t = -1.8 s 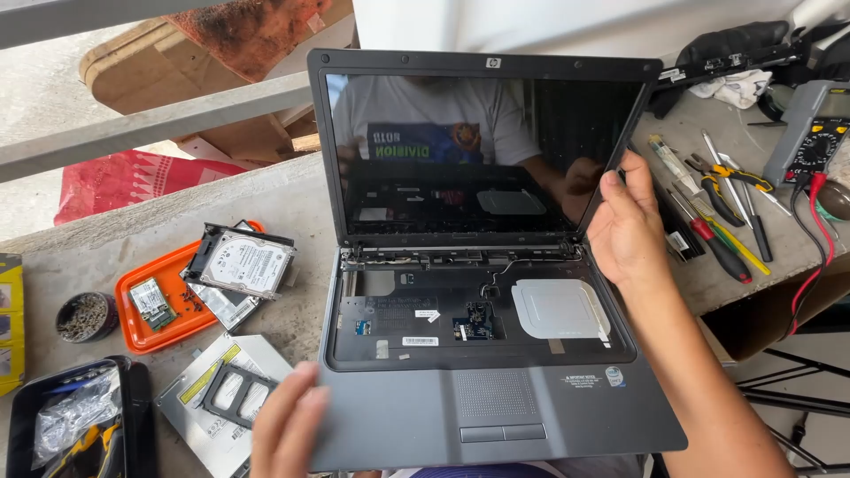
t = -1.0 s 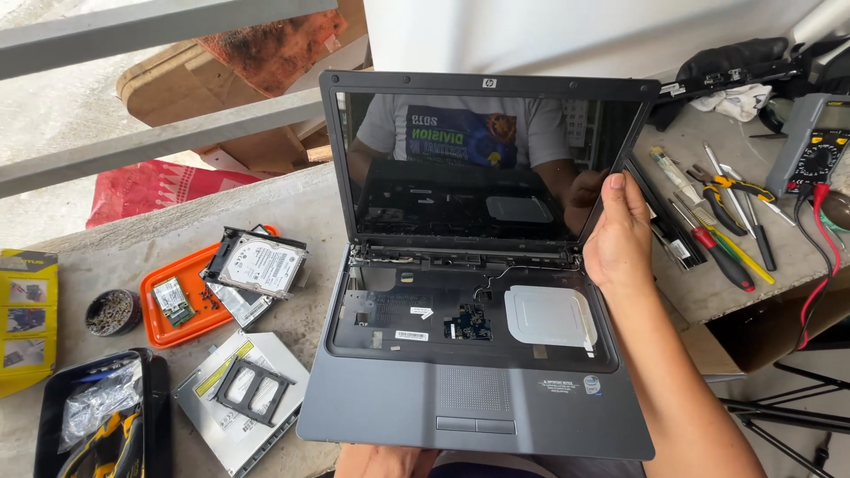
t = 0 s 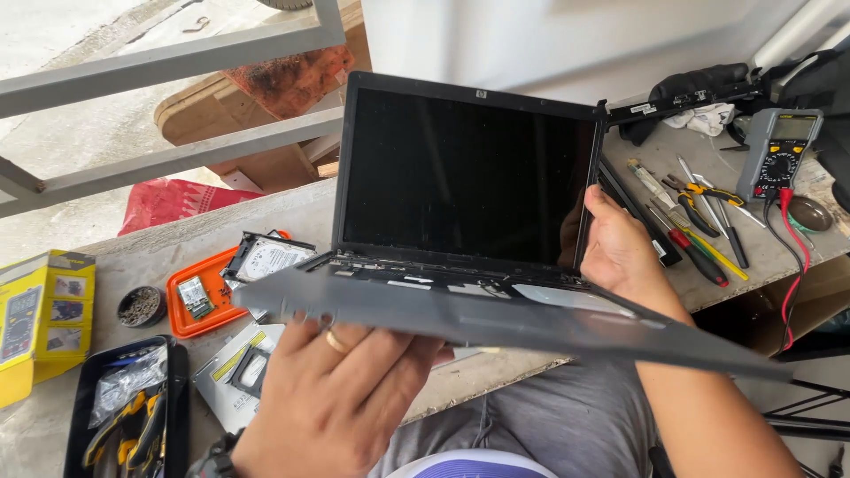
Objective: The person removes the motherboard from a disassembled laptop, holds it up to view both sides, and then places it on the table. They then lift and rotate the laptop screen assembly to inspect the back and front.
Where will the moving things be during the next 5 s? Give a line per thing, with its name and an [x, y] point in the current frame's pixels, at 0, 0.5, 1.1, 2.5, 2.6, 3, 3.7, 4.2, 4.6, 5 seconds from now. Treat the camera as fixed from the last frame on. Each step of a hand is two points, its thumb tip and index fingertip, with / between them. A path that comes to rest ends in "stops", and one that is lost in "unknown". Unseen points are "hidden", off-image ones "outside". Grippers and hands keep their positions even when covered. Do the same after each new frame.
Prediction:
gray HP laptop screen and top case assembly: [465, 266] [507, 266] [490, 252] [488, 334] stops
blue laptop motherboard: [455, 303] [444, 288] [431, 269] [432, 277] [434, 289] [480, 293] [498, 296] [489, 303] [448, 326] [447, 320]
left hand: [445, 349]/[426, 341] [421, 276]/[406, 254] [407, 255]/[401, 235] [465, 309]/[478, 303] [470, 305]/[479, 293] [489, 287]/[482, 271] [501, 300]/[486, 282] [471, 310]/[456, 316] [431, 288]/[405, 303] [425, 282]/[399, 298]
right hand: [586, 189]/[577, 182] [605, 223]/[598, 228] [636, 246]/[636, 239] [506, 333]/[504, 333] [505, 333]/[503, 334] [506, 326]/[506, 326] [502, 329]/[502, 334] [496, 329]/[496, 336] [493, 342]/[491, 344] [509, 340]/[503, 345]

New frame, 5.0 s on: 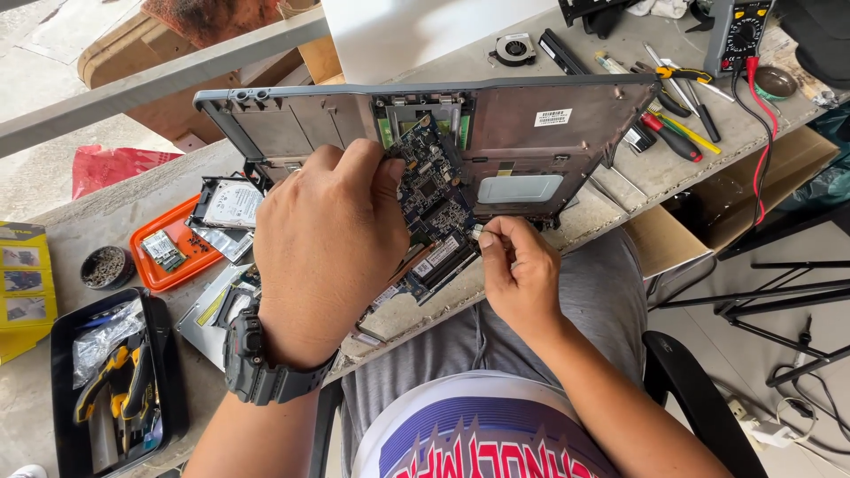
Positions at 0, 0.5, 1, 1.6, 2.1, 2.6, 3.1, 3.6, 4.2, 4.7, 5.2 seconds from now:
blue laptop motherboard: [422, 215] [419, 222] [417, 219] [421, 222] [426, 229] [427, 229] [429, 230] [437, 239] [425, 243] [422, 239] [422, 235]
left hand: [391, 166]/[366, 189] [390, 170]/[366, 191] [387, 170]/[363, 193] [395, 184]/[374, 200] [402, 192]/[383, 207] [403, 201]/[385, 211] [406, 203]/[386, 218] [408, 229]/[412, 222] [411, 217]/[405, 208] [399, 193]/[383, 204] [399, 195]/[379, 210]
right hand: [490, 235]/[485, 241] [494, 248]/[477, 239] [489, 250]/[482, 250] [485, 247]/[488, 250] [486, 252]/[482, 252] [486, 254]/[480, 247] [483, 246]/[482, 247] [467, 253]/[472, 263] [465, 255]/[464, 254] [479, 272]/[481, 264] [477, 273]/[472, 260]

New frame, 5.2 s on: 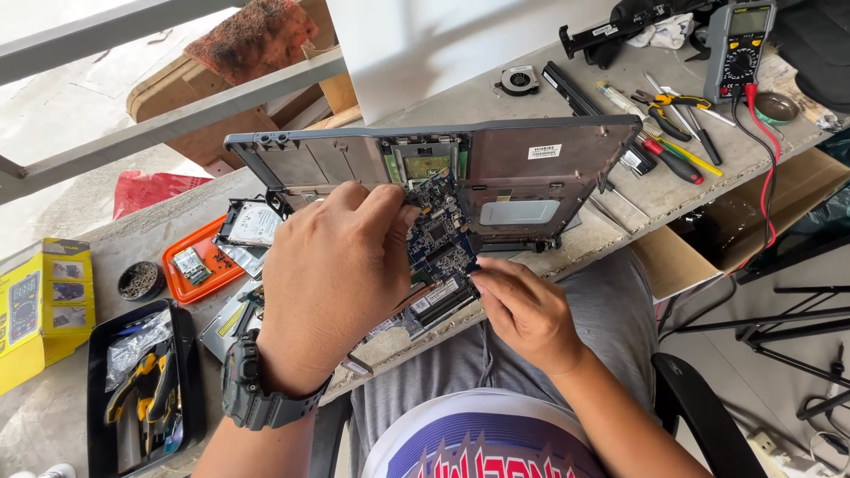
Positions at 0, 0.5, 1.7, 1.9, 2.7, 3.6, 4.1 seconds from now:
blue laptop motherboard: [428, 250] [435, 251] [381, 282] [396, 238] [451, 260] [451, 269] [462, 394]
left hand: [405, 212]/[388, 225] [414, 223]/[401, 227] [281, 307]/[247, 261] [293, 339]/[254, 302] [396, 363]/[383, 325] [390, 366]/[381, 328] [351, 374]/[350, 338]
right hand: [480, 287]/[475, 274] [477, 279]/[486, 267] [494, 312]/[489, 286] [501, 287]/[495, 267] [557, 306]/[530, 288] [543, 309]/[522, 290] [537, 352]/[507, 341]

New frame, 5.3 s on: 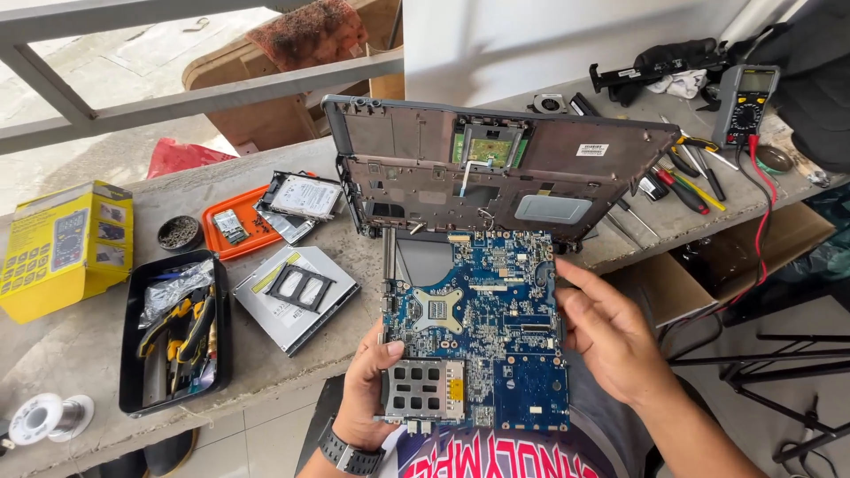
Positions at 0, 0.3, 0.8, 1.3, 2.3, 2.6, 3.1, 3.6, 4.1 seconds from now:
blue laptop motherboard: [478, 329] [482, 318] stops
left hand: [399, 348]/[408, 308] [406, 335]/[424, 306] [389, 319]/[425, 313] [389, 319]/[426, 310] [392, 328]/[417, 317] [396, 335]/[421, 321] [399, 334]/[425, 315] stops
right hand: [574, 302]/[561, 260] [554, 313]/[559, 262] [560, 309]/[562, 260] stops

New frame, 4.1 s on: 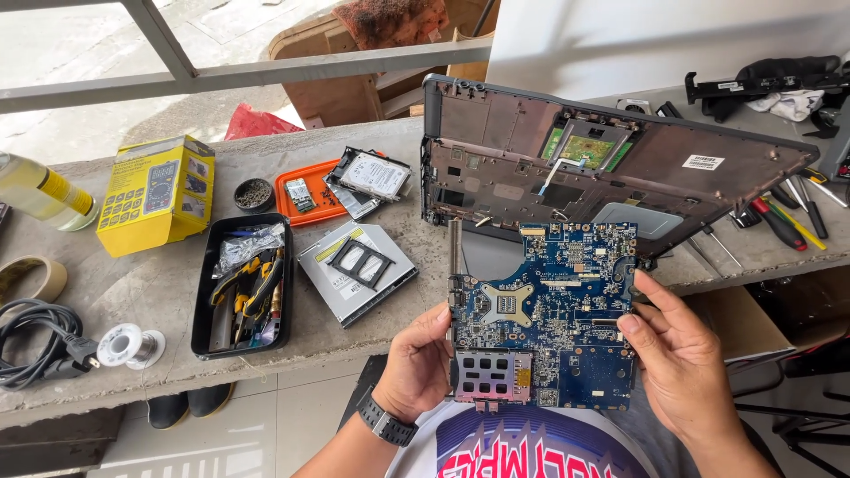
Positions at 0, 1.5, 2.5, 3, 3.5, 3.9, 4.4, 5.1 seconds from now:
blue laptop motherboard: [542, 316] [531, 316] [527, 313] [528, 314] [527, 314] [532, 317] [536, 327] [543, 341]
left hand: [452, 316]/[477, 303] [438, 304]/[463, 294] [435, 303]/[466, 293] [435, 304]/[465, 292] [437, 302]/[466, 294] [461, 319]/[474, 280] [461, 333]/[478, 298] [471, 343]/[488, 323]
right hand: [627, 326]/[641, 277] [624, 319]/[620, 278] [617, 322]/[617, 281] [617, 322]/[618, 280] [618, 322]/[620, 281] [644, 302]/[628, 273] [597, 252]/[580, 226] [605, 264]/[591, 257]

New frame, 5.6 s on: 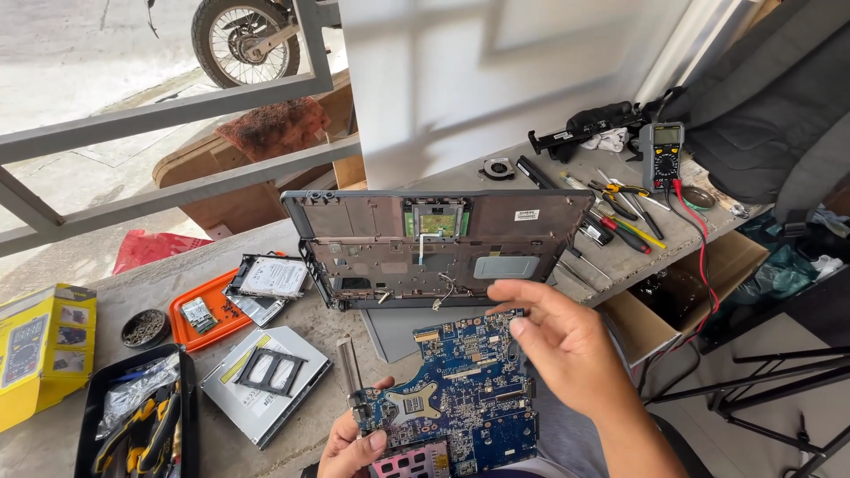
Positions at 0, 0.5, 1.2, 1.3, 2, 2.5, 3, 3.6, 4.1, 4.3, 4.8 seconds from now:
blue laptop motherboard: [454, 401] [457, 404] [459, 409] [459, 410] [458, 409] [458, 408] [459, 404] [476, 399] [456, 395] [432, 397] [384, 372]
left hand: [384, 433]/[400, 408] [386, 433]/[401, 396] [391, 427]/[409, 398] [391, 428]/[409, 396] [392, 431]/[410, 399] [392, 428]/[407, 380] [394, 423]/[410, 373] [413, 417]/[431, 379] [376, 383]/[405, 374] [343, 374]/[371, 377] [281, 359]/[322, 368]
right hand: [510, 328]/[490, 294] [513, 323]/[497, 317] [516, 323]/[503, 318] [516, 323]/[503, 318] [516, 322]/[503, 318] [515, 320]/[502, 316] [514, 317]/[502, 312] [543, 321]/[536, 310] [509, 311]/[500, 304] [486, 317]/[478, 316] [474, 343]/[446, 320]

